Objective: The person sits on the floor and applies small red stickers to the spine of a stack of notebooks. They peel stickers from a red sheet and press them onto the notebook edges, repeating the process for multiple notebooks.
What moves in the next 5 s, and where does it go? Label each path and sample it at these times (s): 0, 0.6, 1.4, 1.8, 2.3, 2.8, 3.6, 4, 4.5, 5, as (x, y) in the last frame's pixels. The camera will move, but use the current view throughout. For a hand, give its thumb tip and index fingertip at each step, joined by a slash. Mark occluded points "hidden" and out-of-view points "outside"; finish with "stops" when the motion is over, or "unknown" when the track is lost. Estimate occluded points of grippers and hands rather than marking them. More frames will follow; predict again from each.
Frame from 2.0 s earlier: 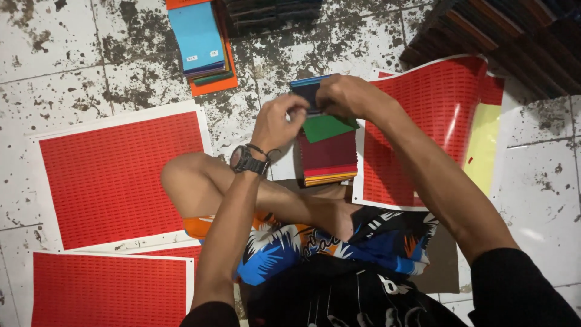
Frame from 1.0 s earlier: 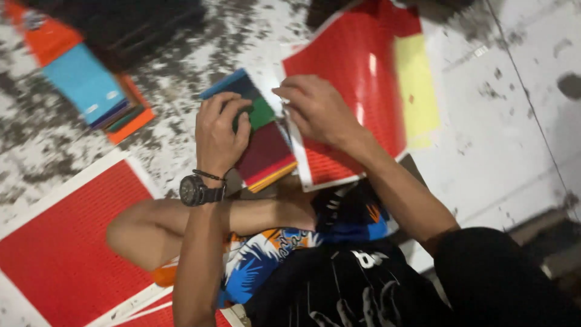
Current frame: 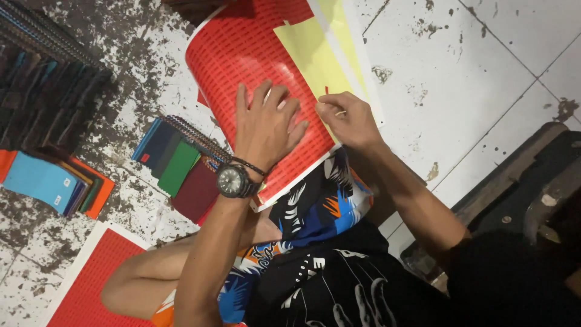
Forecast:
left hand: (305, 124)/(294, 109) (305, 128)/(306, 104) (310, 120)/(306, 86) (313, 102)/(287, 71) (306, 112)/(283, 68) (304, 101)/(265, 63) (305, 112)/(289, 67) (305, 108)/(294, 66) (254, 114)/(195, 86) (90, 184)/(101, 177)
right hand: (319, 107)/(321, 98) (314, 114)/(320, 102) (312, 107)/(316, 98) (319, 102)/(318, 92) (307, 104)/(315, 95) (313, 113)/(308, 95) (307, 98)/(314, 90) (317, 88)/(321, 84) (295, 102)/(284, 74) (159, 152)/(145, 148)

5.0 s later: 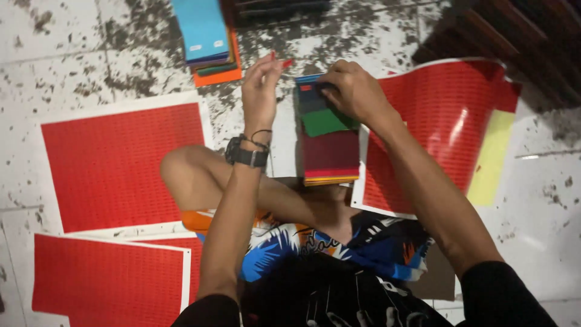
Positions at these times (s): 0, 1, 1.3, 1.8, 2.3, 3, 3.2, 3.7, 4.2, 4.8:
small red sticker: (287, 64) (283, 77) (285, 78) (289, 81) (306, 91) (312, 90) (310, 91) (310, 90) hidden hidden
small red sticker: hidden hidden hidden hidden hidden hidden hidden hidden (291, 79) (309, 92)
left hand: (279, 65)/(284, 67) (280, 83)/(282, 78) (281, 86)/(281, 80) (283, 85)/(285, 80) (283, 74)/(302, 79) (286, 103)/(296, 97) (294, 104)/(303, 97) (292, 103)/(306, 92) (285, 97)/(284, 70) (299, 99)/(293, 71)
right hand: (324, 91)/(319, 79) (328, 97)/(328, 92) (322, 95)/(324, 88) (327, 104)/(327, 102) (316, 96)/(314, 92) (317, 92)/(320, 94) (317, 88)/(321, 96) (318, 89)/(324, 82) (325, 92)/(323, 96) (317, 92)/(317, 96)

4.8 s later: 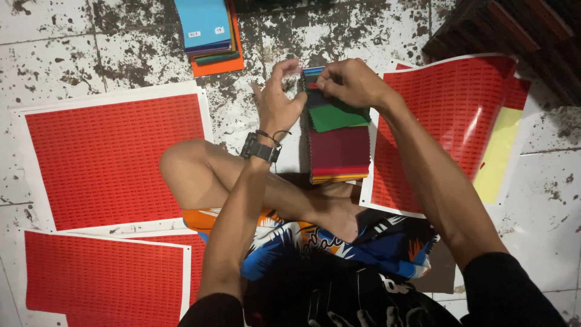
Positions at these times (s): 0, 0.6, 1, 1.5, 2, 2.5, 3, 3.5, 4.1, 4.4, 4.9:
small red sticker: hidden hidden hidden hidden hidden hidden hidden hidden (290, 85) (311, 87) (312, 84)
left hand: (302, 94)/(297, 64) (292, 98)/(310, 85) (296, 97)/(310, 87) (283, 90)/(281, 62) (291, 88)/(293, 59) (283, 92)/(294, 79) (295, 98)/(308, 83) (291, 97)/(309, 84) (280, 87)/(277, 60) (293, 81)/(293, 55) (288, 88)/(292, 76)
right hand: (321, 86)/(322, 91) (319, 79)/(324, 91) (319, 83)/(322, 78) (319, 81)/(329, 81) (315, 90)/(312, 90) (322, 80)/(327, 90) (316, 79)/(322, 92) (320, 85)/(325, 77) (336, 102)/(332, 101) (322, 91)/(319, 90) (318, 83)/(319, 88)

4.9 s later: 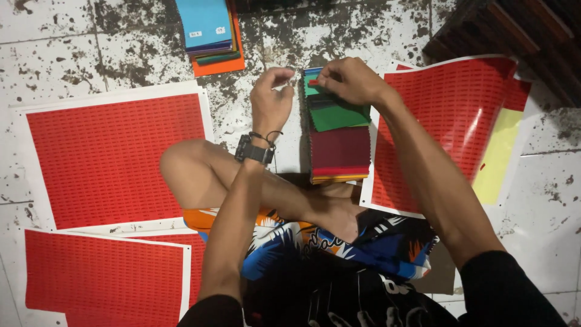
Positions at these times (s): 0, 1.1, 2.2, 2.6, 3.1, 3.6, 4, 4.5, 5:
left hand: (289, 86)/(293, 74) (294, 96)/(306, 77) (307, 101)/(319, 74) (304, 106)/(318, 77) (305, 97)/(318, 70) (302, 107)/(313, 68) (308, 96)/(311, 65) (313, 87)/(311, 70) (314, 87)/(316, 64)
right hand: (319, 82)/(320, 87) (321, 82)/(328, 79) (342, 103)/(338, 103) (341, 115)/(337, 115) (345, 125)/(336, 123) (346, 118)/(334, 110) (346, 119)/(332, 112) (331, 128)/(333, 91) (354, 123)/(330, 87)

